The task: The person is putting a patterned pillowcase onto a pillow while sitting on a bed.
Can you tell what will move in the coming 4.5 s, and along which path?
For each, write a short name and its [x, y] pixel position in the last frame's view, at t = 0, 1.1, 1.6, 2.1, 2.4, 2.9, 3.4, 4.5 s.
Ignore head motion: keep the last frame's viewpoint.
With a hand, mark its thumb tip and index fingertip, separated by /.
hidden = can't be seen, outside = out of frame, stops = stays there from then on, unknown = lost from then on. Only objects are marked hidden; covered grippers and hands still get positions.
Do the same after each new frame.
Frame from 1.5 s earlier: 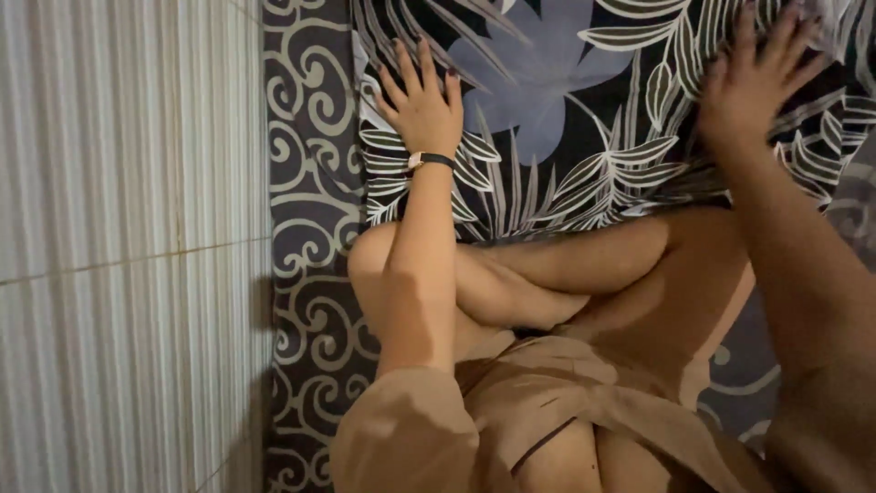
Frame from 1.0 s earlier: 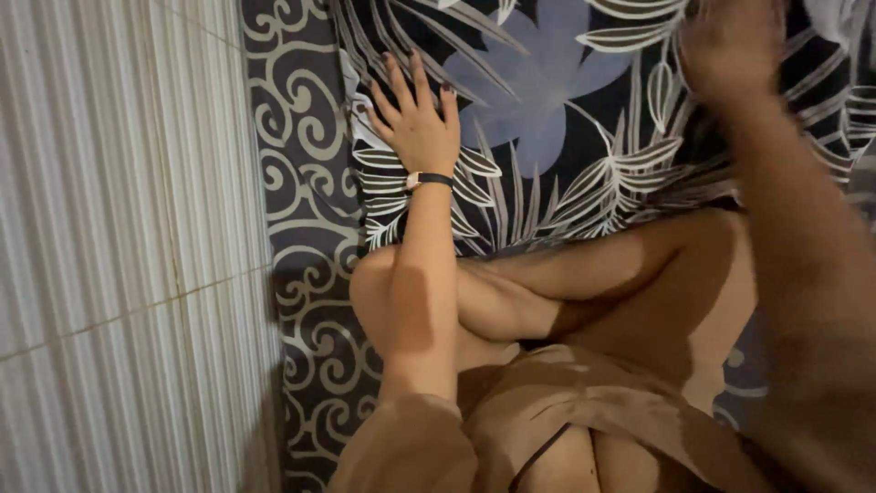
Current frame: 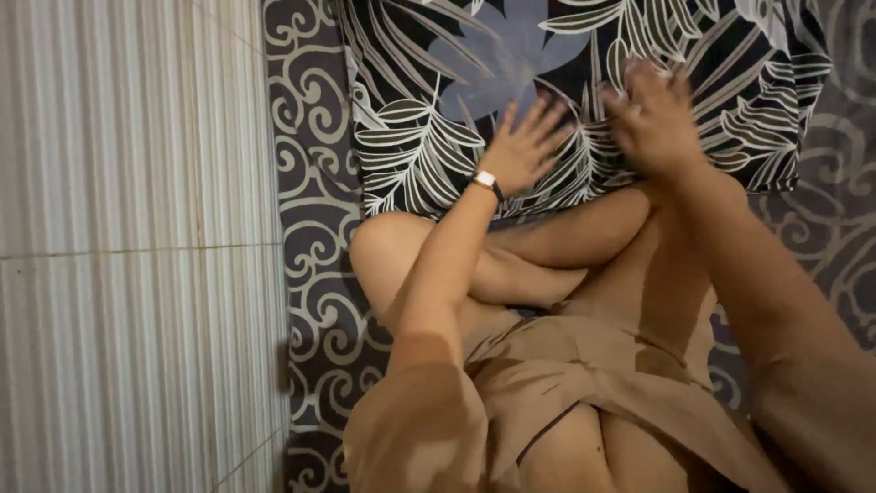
left hand: [560, 160]/[577, 123] [534, 152]/[551, 117] [407, 102]/[381, 80] [439, 106]/[405, 78] [550, 171]/[567, 132] [408, 100]/[375, 83] [411, 100]/[380, 83] [478, 93]/[466, 49]
right hand: [612, 122]/[595, 81] [685, 98]/[706, 59] [627, 129]/[603, 90] [662, 109]/[676, 61] [663, 112]/[675, 64] [619, 115]/[607, 84] [623, 124]/[621, 93] unknown

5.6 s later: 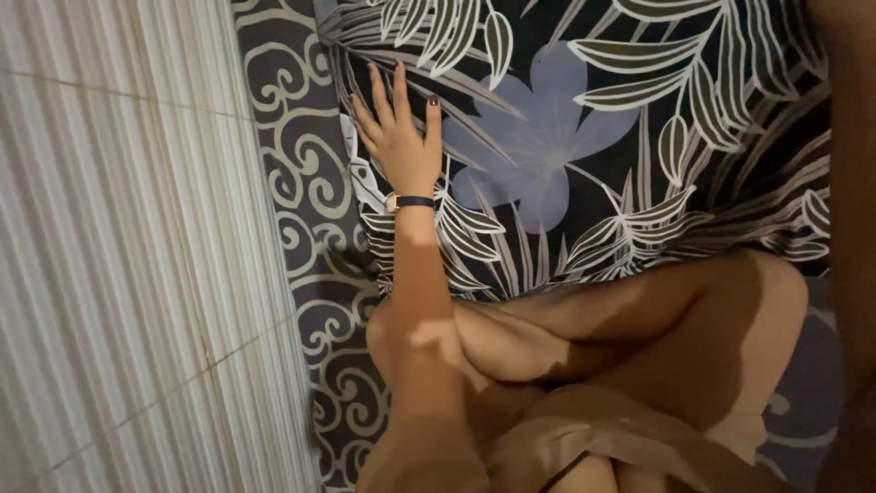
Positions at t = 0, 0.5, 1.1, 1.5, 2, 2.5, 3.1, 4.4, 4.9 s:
left hand: [433, 101]/[399, 66] [434, 97]/[401, 64] [487, 157]/[480, 123] [557, 225]/[578, 194] [408, 207]/[371, 181] [574, 242]/[601, 222] [424, 191]/[391, 167] [565, 242]/[591, 228] [404, 187]/[374, 166]

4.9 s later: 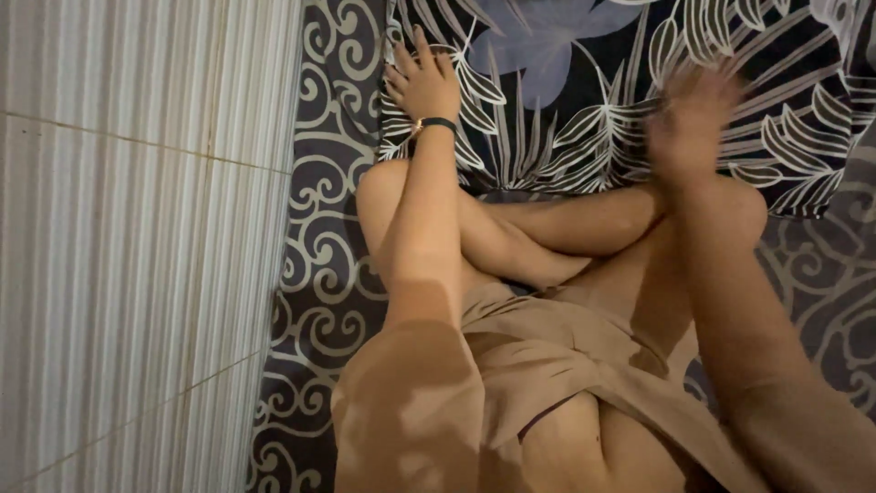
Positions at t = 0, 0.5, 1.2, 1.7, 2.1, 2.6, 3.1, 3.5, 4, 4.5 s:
left hand: [440, 55]/[417, 28] [575, 160]/[605, 140] [471, 60]/[447, 22] [502, 61]/[500, 12] [561, 17]/outside outside [539, 29]/outside [545, 87]/[539, 42] [452, 68]/[416, 35] [424, 47]/outside
right hand: [678, 101]/[703, 65] [724, 95]/[759, 60] [750, 82]/[790, 58] [676, 91]/[681, 46] [608, 130]/[606, 88] [617, 27]/outside [717, 52]/[742, 10] [688, 100]/[708, 56] [672, 119]/[687, 76] [675, 120]/[693, 77]

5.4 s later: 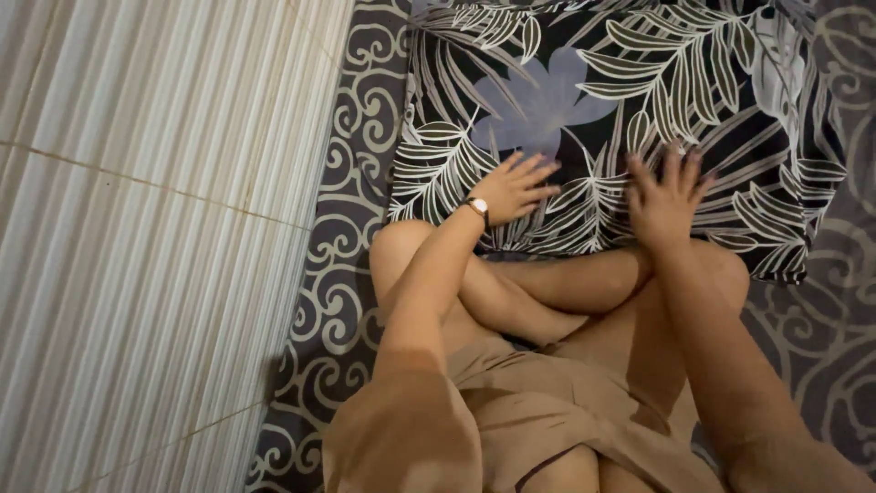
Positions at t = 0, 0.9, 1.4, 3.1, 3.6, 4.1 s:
pillow in black leaf-patterned pillowcase: [609, 116] [609, 116] [609, 116] [630, 142] outside outside
left hand: [538, 203]/[561, 184] [514, 154]/[499, 116] [556, 222]/[584, 202] [481, 130]/[468, 105] unknown
right hand: [633, 185]/[634, 153] [623, 176]/[620, 145] [757, 185]/[766, 182] unknown

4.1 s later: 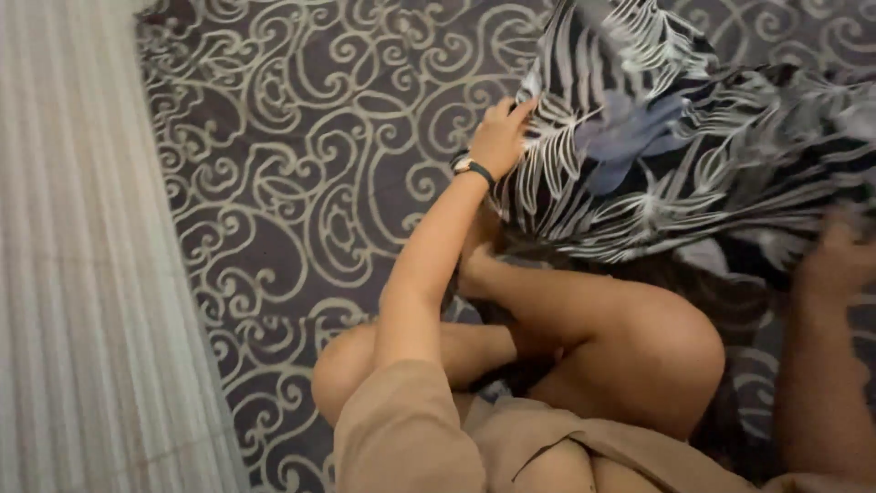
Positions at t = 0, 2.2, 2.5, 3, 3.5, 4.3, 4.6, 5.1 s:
pillow in black leaf-patterned pillowcase: [691, 144] [585, 227] [598, 233] stops
left hand: [523, 124]/[537, 101] [529, 195]/[545, 163] [574, 200]/[593, 190] [529, 224]/[542, 189] [522, 215]/[535, 190] [544, 255]/[565, 231] [511, 201]/[517, 169] [529, 210]/[541, 179]
right hand: [837, 209]/[863, 202] [728, 237]/[728, 201] [583, 218]/[596, 176] [642, 238]/[667, 203] [642, 242]/[662, 212] [604, 239]/[619, 214] [699, 251]/[733, 226] [714, 248]/[744, 234]

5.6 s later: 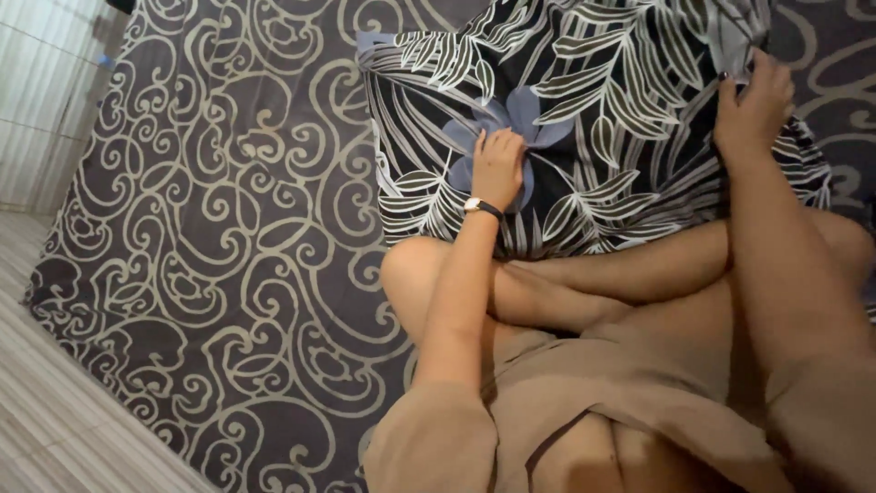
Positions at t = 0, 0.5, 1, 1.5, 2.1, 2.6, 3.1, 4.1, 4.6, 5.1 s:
pillow in black leaf-patterned pillowcase: [589, 126] [565, 133] [560, 139] [546, 150] [550, 157] [550, 156] [554, 149] [531, 163] [651, 110] [571, 116]
left hand: [521, 149]/[522, 149] [510, 141]/[494, 94] [539, 116]/[529, 92] [457, 160]/[462, 159] [517, 149]/[525, 151] [528, 167]/[537, 170] [550, 121]/[543, 118] [518, 122]/[502, 84] [502, 140]/[472, 128] [465, 181]/[450, 156]
right hand: [733, 75]/[754, 49] [575, 191]/[564, 182] [574, 209]/[564, 204] [584, 185]/[579, 155] [607, 169]/[596, 145] [617, 142]/[614, 144] [633, 154]/[628, 150] [642, 182]/[627, 161] [831, 201]/[829, 173] [625, 196]/[609, 157]

